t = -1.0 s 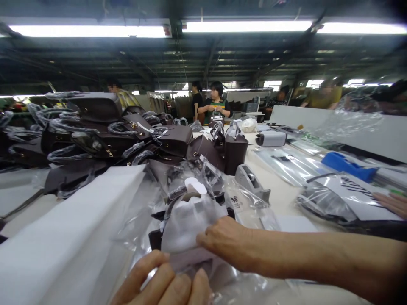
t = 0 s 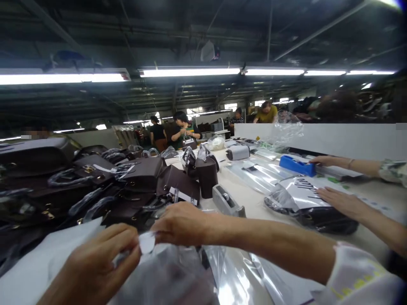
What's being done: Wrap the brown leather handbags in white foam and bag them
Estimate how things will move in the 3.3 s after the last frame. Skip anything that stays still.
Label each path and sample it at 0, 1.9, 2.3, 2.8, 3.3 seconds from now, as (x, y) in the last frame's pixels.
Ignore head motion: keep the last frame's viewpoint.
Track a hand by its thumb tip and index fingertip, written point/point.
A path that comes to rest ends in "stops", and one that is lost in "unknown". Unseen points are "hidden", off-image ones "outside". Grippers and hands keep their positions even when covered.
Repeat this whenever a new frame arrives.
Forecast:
foam-wrapped brown handbag: (162, 275) (245, 178) stops
clear plastic bag: (169, 269) (247, 169) stops
brown leather handbag: (178, 185) (178, 185) (179, 196) (181, 271) outside
left hand: (147, 239)/(138, 249) (162, 188)/(158, 188) (158, 184)/(157, 187) (129, 232)/(134, 243) (166, 278)/(152, 249)
right hand: (153, 242)/(159, 238) (196, 207)/(185, 200) (192, 186)/(186, 183) (189, 209)/(189, 211) (188, 299)/(178, 279)

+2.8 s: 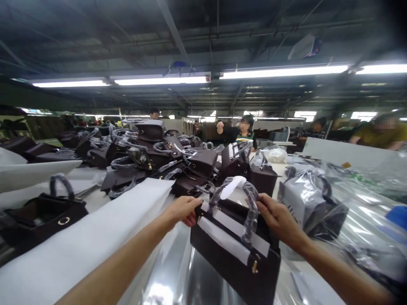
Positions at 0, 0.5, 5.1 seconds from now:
brown leather handbag: (234, 250) (227, 282) hidden
left hand: (202, 198)/(201, 208) (235, 244)/(219, 218) (209, 195)/(208, 196)
right hand: (257, 204)/(253, 206) (248, 272)/(237, 253) unknown

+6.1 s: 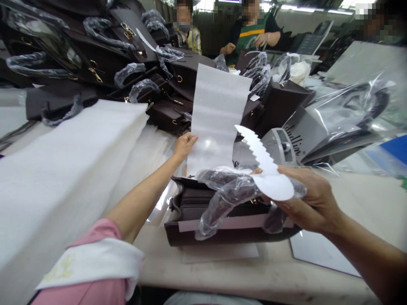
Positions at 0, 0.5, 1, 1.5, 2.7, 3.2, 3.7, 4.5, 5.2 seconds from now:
brown leather handbag: (232, 212) (228, 209) (221, 222) (225, 226) (225, 226) (225, 226) (225, 226) (225, 226) (217, 240)
white foam sheet: (244, 144) (280, 105) (282, 92) (279, 108) (226, 153) (219, 151) (213, 155) (217, 159) (214, 173)
right hand: (278, 197)/(272, 201) (257, 198)/(265, 201) (252, 192)/(255, 178) (351, 133)/(295, 126) (243, 171)/(240, 159) (233, 174)/(218, 162) (249, 198)/(228, 182) (234, 185)/(224, 167) (262, 216)/(276, 198)

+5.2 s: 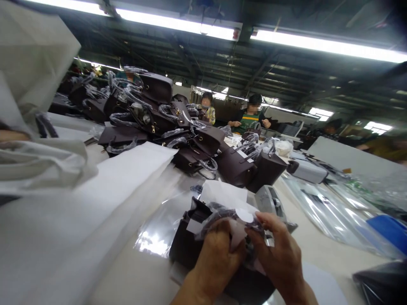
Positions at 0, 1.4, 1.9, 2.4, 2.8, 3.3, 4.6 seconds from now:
brown leather handbag: (223, 254) (219, 268) (227, 256) (226, 252) (234, 247) (231, 244) (212, 222)
white foam sheet: (226, 202) (256, 287) (257, 287) (247, 262) (258, 275) (235, 279) (216, 220)
right hand: (252, 228)/(258, 217) (281, 278)/(260, 267) (284, 295)/(260, 284) outside (269, 277)/(271, 260) (257, 249)/(262, 255) (239, 250)/(239, 241)

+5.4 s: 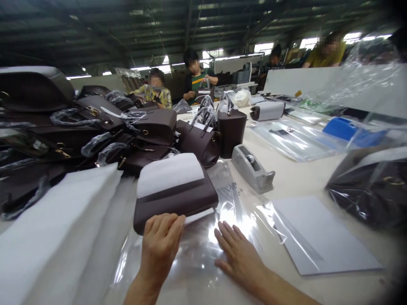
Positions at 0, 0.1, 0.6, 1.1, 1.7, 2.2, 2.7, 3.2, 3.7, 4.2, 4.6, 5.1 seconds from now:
brown leather handbag: (176, 195) (177, 195) (178, 195) (184, 224) (180, 222) stops
white foam sheet: (170, 175) (171, 171) (170, 168) (188, 255) (184, 260) (182, 251) (177, 204) (192, 205) (189, 204) (193, 201) (195, 199) (196, 202)
left hand: (182, 222)/(186, 218) (181, 214)/(184, 212) (164, 220)/(150, 204) (151, 264)/(149, 258) (182, 264)/(185, 260) (197, 234)/(199, 223) (198, 232)/(200, 216) (167, 234)/(169, 224) (177, 230)/(176, 238) (222, 229)/(220, 203) (212, 222)/(219, 214) (215, 231)/(223, 226)
right hand: (217, 260)/(213, 231) (220, 262)/(215, 234) (205, 201)/(205, 198) (222, 227)/(226, 227) (219, 233)/(225, 234) (171, 184)/(152, 175) (187, 234)/(175, 232) (197, 246)/(186, 238) (199, 245)/(186, 234) (223, 238)/(210, 235) (229, 226)/(224, 206) (225, 218)/(224, 220)

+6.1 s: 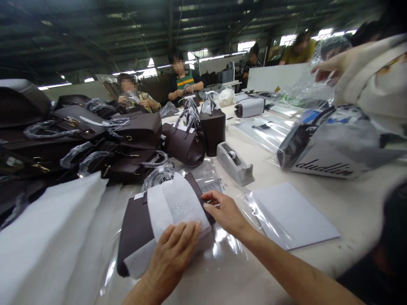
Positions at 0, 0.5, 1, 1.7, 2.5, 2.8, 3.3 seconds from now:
piece of clear tape: hidden (242, 163) (251, 168) (224, 197) (193, 233) (193, 237) (197, 236)
left hand: (191, 241)/(200, 227) (184, 246)/(198, 232) (185, 246)/(198, 232) (188, 243)/(197, 232) (189, 244)/(195, 236) (188, 241)/(190, 238) (189, 245)/(194, 242)
right hand: (208, 203)/(206, 198) (241, 155)/(242, 157) (255, 168)/(255, 170) (226, 193)/(230, 197) (192, 231)/(199, 239) (193, 232)/(198, 240) (196, 232)/(200, 240)

